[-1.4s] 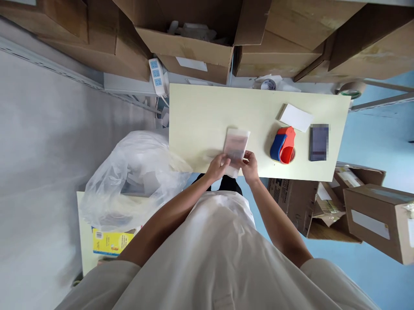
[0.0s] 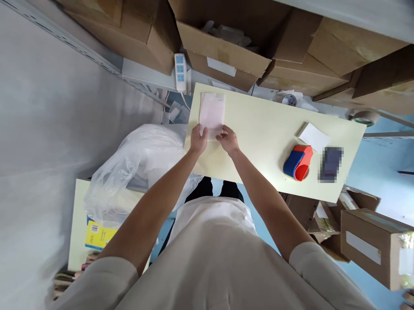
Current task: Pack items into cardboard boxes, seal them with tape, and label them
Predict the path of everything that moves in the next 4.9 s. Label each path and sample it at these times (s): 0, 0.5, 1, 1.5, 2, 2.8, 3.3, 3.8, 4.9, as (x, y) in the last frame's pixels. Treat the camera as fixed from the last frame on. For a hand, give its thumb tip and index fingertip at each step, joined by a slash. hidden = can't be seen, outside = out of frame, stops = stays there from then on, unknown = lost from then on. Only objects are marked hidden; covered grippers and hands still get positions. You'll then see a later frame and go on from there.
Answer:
pink item in white foam wrap: (212, 115) (209, 105) stops
small brown cardboard box: hidden hidden outside outside outside outside (93, 307) (219, 220) (246, 179)
left hand: (208, 128)/(204, 125) (210, 166)/(203, 154) (197, 247)/(194, 235) outside/(160, 305) unknown
right hand: (217, 137)/(221, 126) (230, 166)/(231, 155) (236, 200)/(233, 193) (172, 273)/(168, 269) outside/(113, 306) outside (169, 287)/(172, 253) (291, 241)/(284, 213) (290, 208)/(282, 196)

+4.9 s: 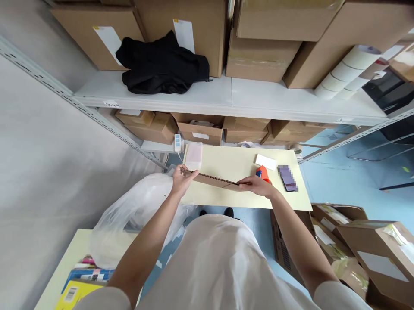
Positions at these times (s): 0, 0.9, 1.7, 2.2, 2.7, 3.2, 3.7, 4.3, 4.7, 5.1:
small brown cardboard box: (217, 182) (219, 175) (223, 180) (219, 172) (218, 171) (217, 174) (218, 172) (215, 178) (225, 174) (231, 172)
left hand: (197, 172)/(187, 170) (199, 179)/(198, 166) (209, 176)/(205, 177) (200, 182)/(194, 169) (214, 172)/(196, 163) (202, 196)/(201, 177) (201, 180)/(192, 170) (204, 182)/(197, 165) (214, 181)/(200, 163) (229, 189)/(224, 170)
right hand: (241, 187)/(239, 185) (239, 168)/(241, 171) (234, 171)/(235, 172) (237, 168)/(244, 161) (238, 173)/(238, 166) (232, 186)/(232, 167) (234, 175)/(240, 159) (234, 184)/(233, 169) (237, 190)/(238, 170) (254, 182)/(258, 175)

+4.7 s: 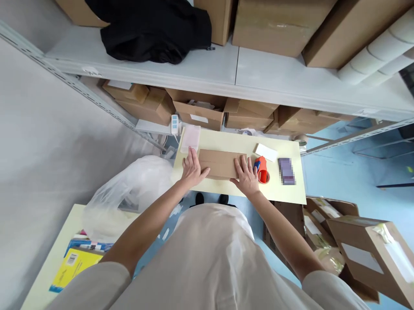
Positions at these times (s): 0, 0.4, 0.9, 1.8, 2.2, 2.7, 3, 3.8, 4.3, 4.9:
small brown cardboard box: (220, 164) (228, 161) (225, 163) (217, 168) (217, 168) (219, 172) (220, 173) (226, 167) (224, 161) (220, 163)
orange and blue tape dispenser: (261, 170) (263, 168) (264, 154) (240, 160) (244, 160) (232, 162) (231, 163) (260, 169) (244, 171) (239, 171)
left hand: (208, 169)/(194, 149) (223, 178)/(221, 158) unknown
right hand: (232, 180)/(235, 160) (251, 174)/(256, 166) (272, 160)/(271, 166) (248, 152)/(256, 163) (250, 153)/(259, 163) (236, 154)/(248, 163) (236, 155)/(248, 163) (270, 161)/(276, 169) (259, 162)/(265, 170) (252, 161)/(257, 165)

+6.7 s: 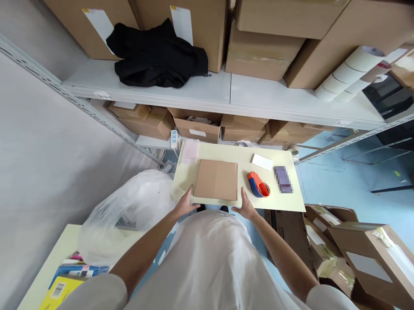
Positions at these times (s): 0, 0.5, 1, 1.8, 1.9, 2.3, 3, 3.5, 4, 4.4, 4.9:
pink item in white foam wrap: (190, 152) (190, 152) (190, 152) (190, 152) (190, 152) (190, 152) (190, 152) (190, 152) (190, 152) (191, 148) (187, 143)
small brown cardboard box: (217, 180) (226, 181) (229, 179) (229, 183) (228, 180) (229, 167) (227, 167) stops
left hand: (201, 202)/(196, 183) (206, 169)/(202, 176) (209, 178)/(207, 173) (221, 194)/(208, 174) (219, 194)/(207, 172) (210, 178)/(207, 166) (213, 176)/(206, 158) (220, 181)/(206, 159) (217, 178)/(207, 160) (191, 157)/(184, 155) (183, 154)/(178, 149)
right hand: (232, 204)/(241, 185) (250, 175)/(249, 179) (250, 180)/(247, 174) (244, 198)/(241, 170) (244, 193)/(241, 170) (240, 181)/(230, 176) (229, 187)/(228, 174) (229, 149)/(233, 153) (234, 178)/(250, 163) (233, 180)/(249, 165) (232, 181)/(249, 165)

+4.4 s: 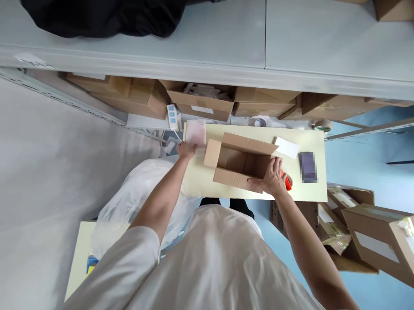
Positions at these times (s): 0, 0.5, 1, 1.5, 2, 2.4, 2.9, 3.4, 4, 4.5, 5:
pink item in white foam wrap: (195, 133) (190, 133) (255, 175) (241, 246) (241, 246) (241, 246) hidden hidden hidden hidden hidden
small brown cardboard box: (243, 161) (241, 162) (239, 168) (244, 170) (228, 176) (225, 176) (231, 165) (233, 168) (235, 172) (235, 178) (235, 178)
orange and blue tape dispenser: (287, 181) (287, 181) (287, 181) (287, 181) (287, 181) (287, 181) (287, 181) (287, 181) (266, 165) (256, 167) (263, 172)
left hand: (196, 145)/(186, 141) (186, 143)/(179, 136) (226, 158)/(232, 150) (210, 165)/(193, 148) (209, 179)/(205, 160) (209, 192)/(211, 169) (210, 167)/(200, 151) (227, 179)/(224, 158) (230, 183)/(227, 163) (232, 157)/(234, 157) (207, 161)/(206, 164)
right hand: (251, 176)/(272, 157) (250, 177)/(271, 157) (247, 178)/(266, 159) (265, 175)/(286, 161) (249, 182)/(250, 166) (250, 193)/(243, 176) (248, 171)/(255, 143) (262, 175)/(262, 166) (282, 158)/(286, 169) (263, 158)/(273, 167) (266, 164)/(277, 173)

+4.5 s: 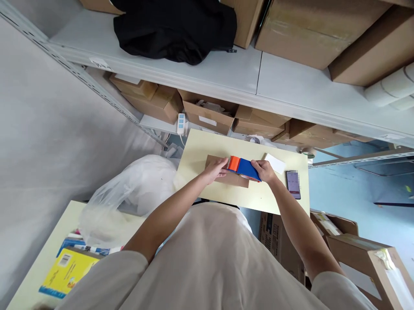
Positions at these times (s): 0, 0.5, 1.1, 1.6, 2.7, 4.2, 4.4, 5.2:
small brown cardboard box: (226, 174) (226, 174) (224, 170) (228, 169) (239, 170) (229, 179) (228, 175) (233, 172)
orange and blue tape dispenser: (245, 168) (249, 173) (246, 172) (246, 170) (255, 180) (272, 190) (272, 190) (271, 185)
left hand: (226, 158)/(228, 160) (205, 159)/(203, 162) (205, 166)/(201, 162) (224, 189)/(218, 157) (247, 195)/(247, 180) (213, 169)/(213, 172) (212, 171)/(211, 167) (244, 193)/(253, 172)
right hand: (251, 161)/(259, 171) (253, 166)/(262, 177) (251, 166)/(261, 177) (253, 167)/(261, 177) (255, 176)/(257, 181) (246, 177)/(242, 180) (246, 179)/(242, 179) (265, 190)/(268, 190)

